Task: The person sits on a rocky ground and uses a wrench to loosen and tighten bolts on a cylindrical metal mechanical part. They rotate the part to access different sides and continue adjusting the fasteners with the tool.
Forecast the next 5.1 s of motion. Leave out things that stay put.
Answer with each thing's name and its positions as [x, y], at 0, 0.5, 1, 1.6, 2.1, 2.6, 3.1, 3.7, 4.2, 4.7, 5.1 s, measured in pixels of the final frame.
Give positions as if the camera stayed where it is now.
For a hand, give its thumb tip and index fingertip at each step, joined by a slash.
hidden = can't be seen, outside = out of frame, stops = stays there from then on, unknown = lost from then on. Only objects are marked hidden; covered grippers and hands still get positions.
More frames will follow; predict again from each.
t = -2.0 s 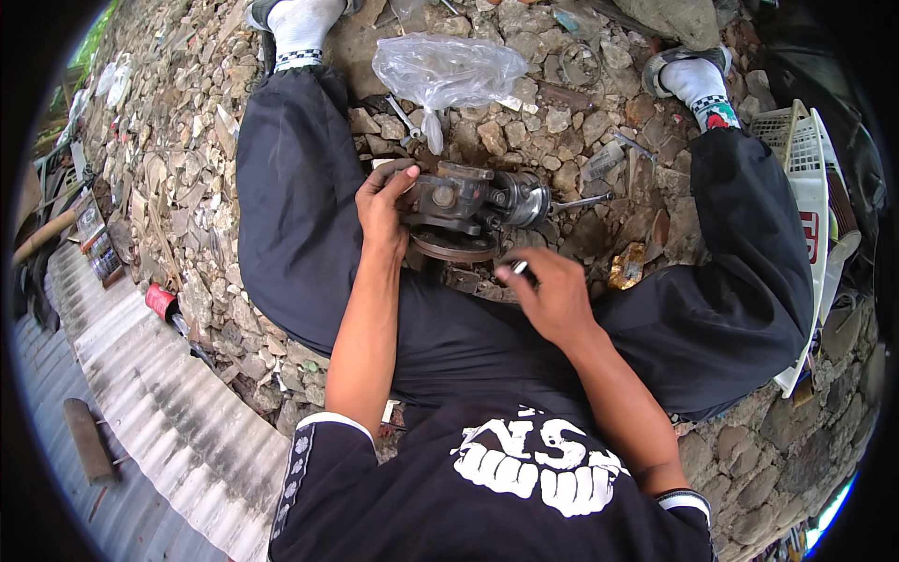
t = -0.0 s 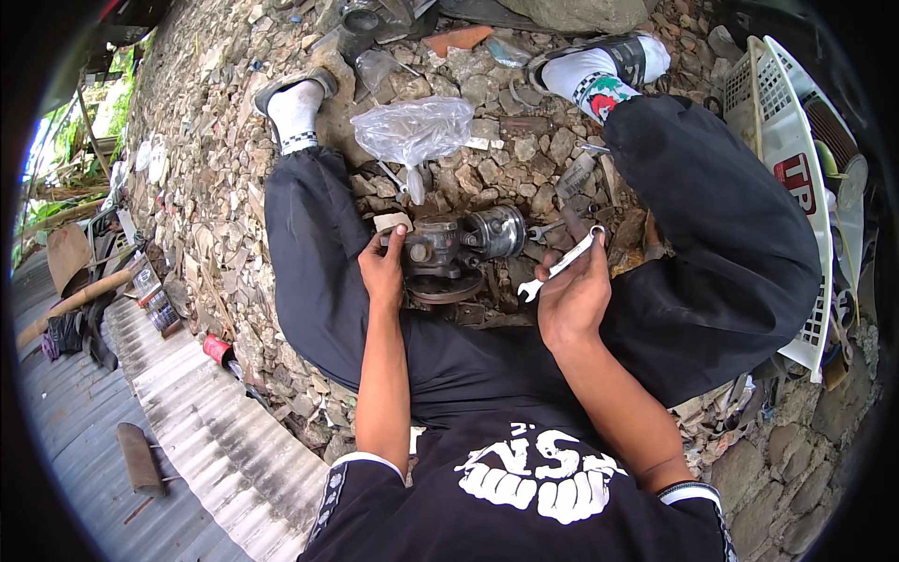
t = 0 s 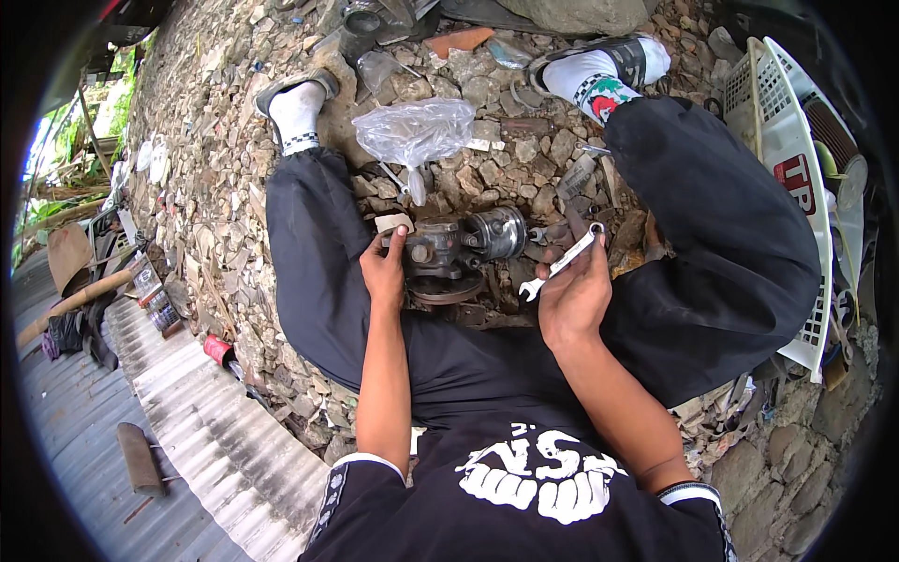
metal pump assembly with pulley and silver cylinder: [452, 250] [451, 251] [458, 257] [482, 255] [479, 253] [474, 252] [491, 257] [455, 249] [450, 262] [478, 262] [461, 265]
silver combination wrench: [563, 261] [512, 241] [562, 239] [609, 231] [530, 250] [518, 259] [559, 253] [556, 235] [571, 217] [546, 229] [517, 253]
left hand: [401, 226]/[401, 230] [403, 224]/[404, 230] [419, 241]/[414, 241] [411, 187]/[420, 225] [431, 211]/[435, 244] [432, 218]/[436, 244] [451, 244]/[464, 262] [351, 227]/[388, 241] [427, 306]/[448, 309] [452, 203]/[444, 194] [443, 227]/[435, 219]
right hand: [599, 231]/[569, 214] [508, 243]/[509, 233] [572, 217]/[559, 202] [626, 218]/[601, 193] [544, 266]/[534, 236] [527, 278]/[524, 248] [559, 243]/[548, 236] [570, 251]/[570, 221] [548, 223]/[564, 220] [510, 242]/[534, 236] [482, 276]/[503, 256]

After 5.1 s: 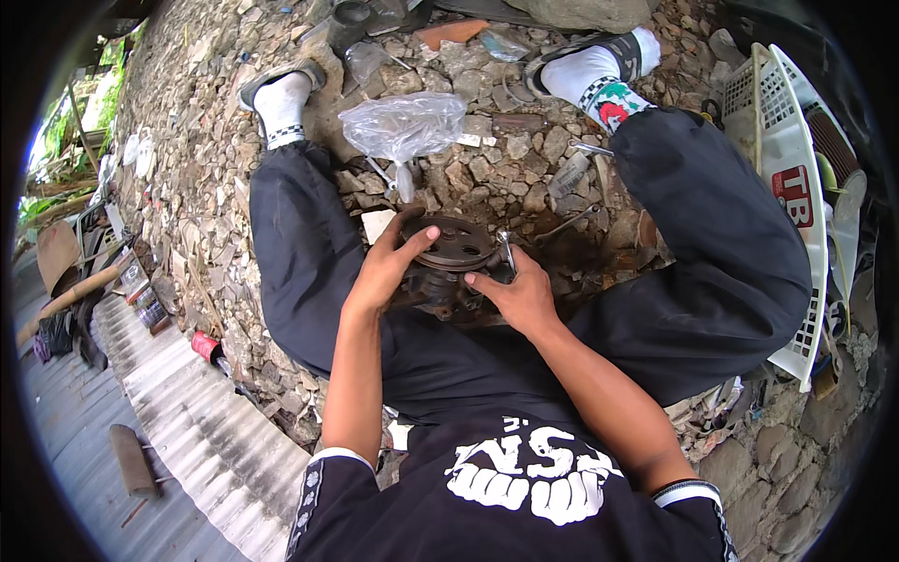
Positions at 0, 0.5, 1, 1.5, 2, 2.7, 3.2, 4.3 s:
metal pump assembly with pulley and silver cylinder: [449, 264] [435, 262] [442, 255] [443, 255] [453, 257] [472, 252] stops
silver combination wrench: [507, 253] [492, 241] [494, 232] [525, 224] [485, 257] [493, 250] [491, 239] [504, 253]
left hand: [431, 226]/[423, 217] [384, 214]/[405, 214] [396, 205]/[412, 202] [406, 201]/[415, 197] [420, 205]/[417, 191] [448, 200]/[423, 193] [469, 202]/[428, 186] [465, 208]/[423, 189]
right hand: [471, 276]/[492, 255] [464, 256]/[478, 245] [472, 246]/[485, 222] [511, 228]/[507, 226] [488, 261]/[483, 249] [486, 248]/[480, 235] [487, 238]/[483, 227] [509, 253]/[502, 241]

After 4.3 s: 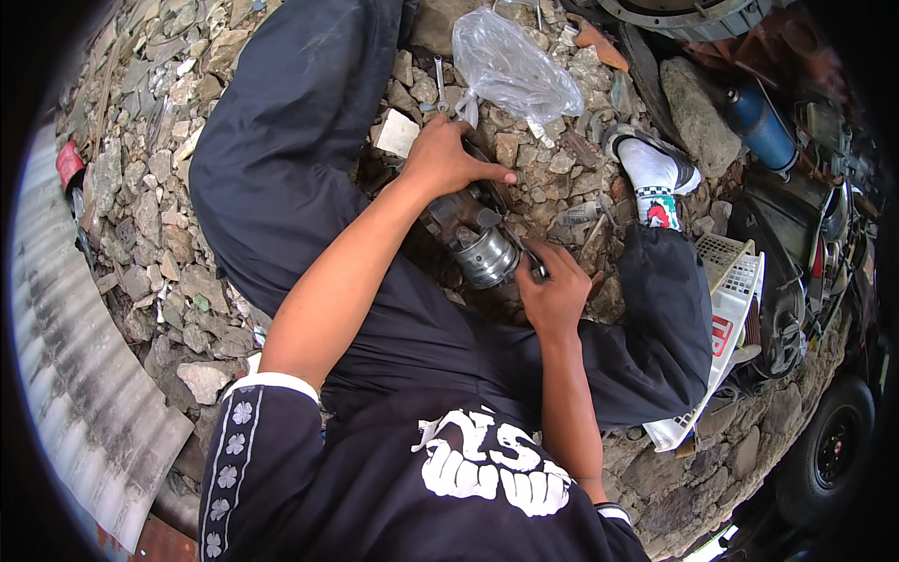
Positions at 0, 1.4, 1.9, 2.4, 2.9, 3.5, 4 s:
silver combination wrench: [525, 250] [519, 235] [522, 234] [514, 214] [527, 249] [508, 214] [504, 211]
right hand: [529, 253]/[531, 239] [525, 249]/[526, 240] [526, 242]/[526, 232] [512, 217]/[510, 203] [547, 277]/[544, 262] [526, 230]/[518, 212] [528, 233]/[517, 216]

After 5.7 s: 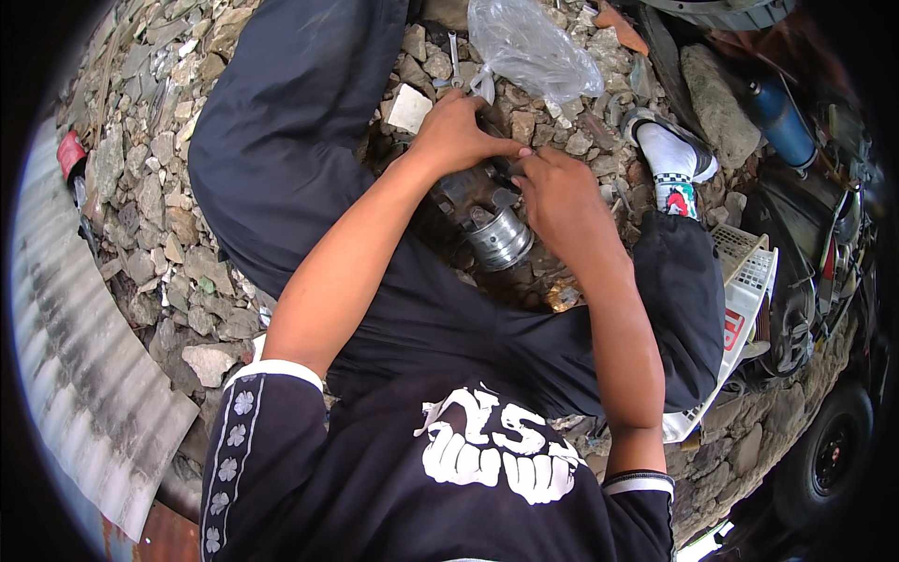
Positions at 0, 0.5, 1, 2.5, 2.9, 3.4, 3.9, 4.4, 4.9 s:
metal pump assembly with pulley and silver cylinder: [483, 205] [476, 193] [480, 192] [479, 192] [479, 191] [482, 190] [480, 191] [471, 190] [480, 191]
left hand: [521, 157]/[477, 106] [509, 116]/[486, 108] stops
right hand: [529, 179]/[526, 175] [509, 159]/[507, 149] [526, 184]/[531, 182] [530, 204]/[528, 194] [537, 227]/[534, 206] [547, 230]/[542, 206] [552, 215]/[535, 189] [518, 191]/[518, 191] [542, 228]/[533, 201]

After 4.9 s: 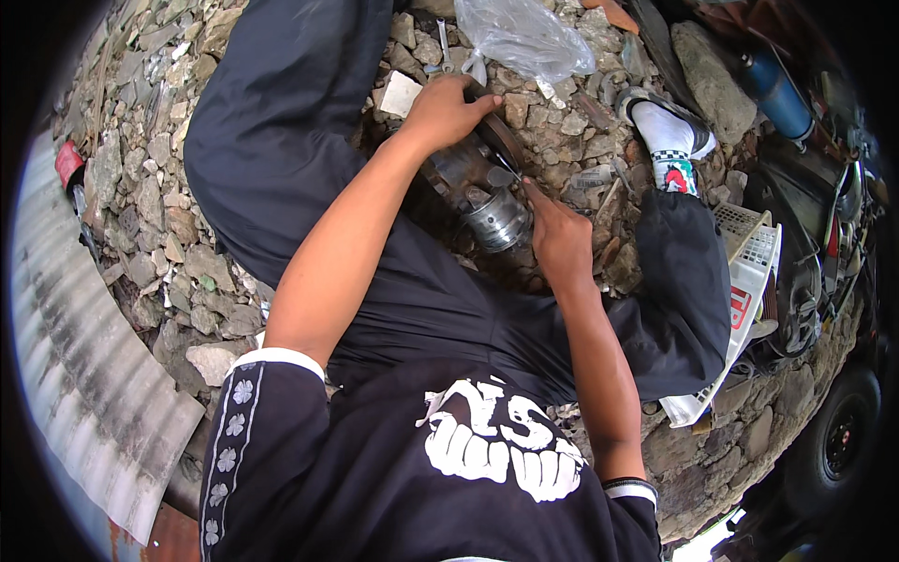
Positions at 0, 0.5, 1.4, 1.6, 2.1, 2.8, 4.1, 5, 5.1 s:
silver combination wrench: [514, 171] [514, 172] [525, 189] [533, 189] [526, 177] [522, 182] [524, 187] [532, 190] [533, 190]
right hand: [541, 210]/[531, 183] [531, 195]/[527, 177] [540, 212]/[549, 207] [547, 206]/[556, 202] [536, 191]/[543, 183] [540, 204]/[540, 197] [535, 209]/[541, 200] [539, 198]/[543, 193] [540, 197]/[545, 189]

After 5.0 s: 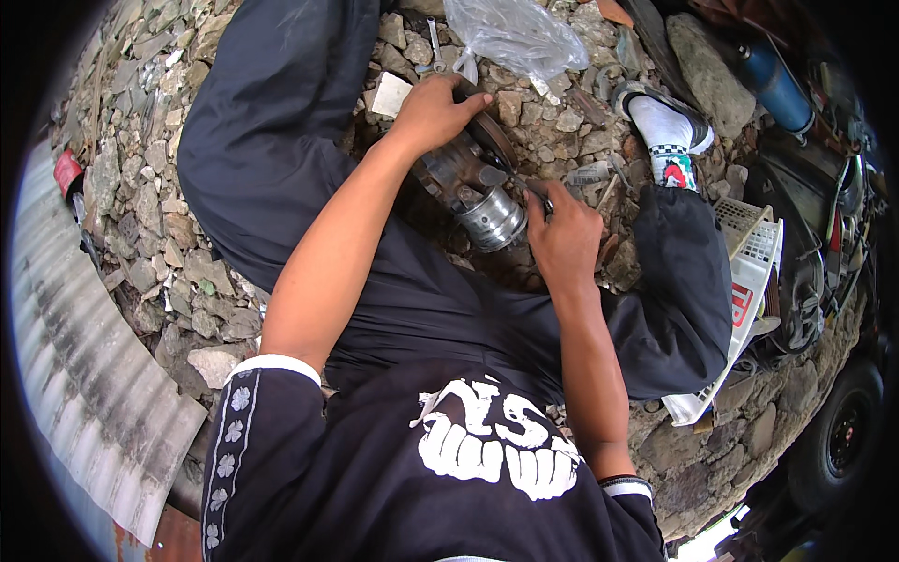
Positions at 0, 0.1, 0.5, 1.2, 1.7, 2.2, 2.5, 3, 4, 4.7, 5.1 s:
silver combination wrench: [525, 188] [526, 188] [522, 180] [532, 206] [528, 193] [511, 176] [518, 187] [540, 212] [520, 186] [525, 197] [516, 190]
right hand: [533, 196]/[537, 191] [534, 195]/[538, 187] [529, 186]/[531, 177] [546, 220]/[551, 215] [532, 199]/[535, 190] [521, 182]/[524, 179] [534, 209]/[541, 201] [549, 220]/[558, 213] [517, 190]/[525, 174] [525, 199]/[533, 189] [524, 197]/[530, 187]

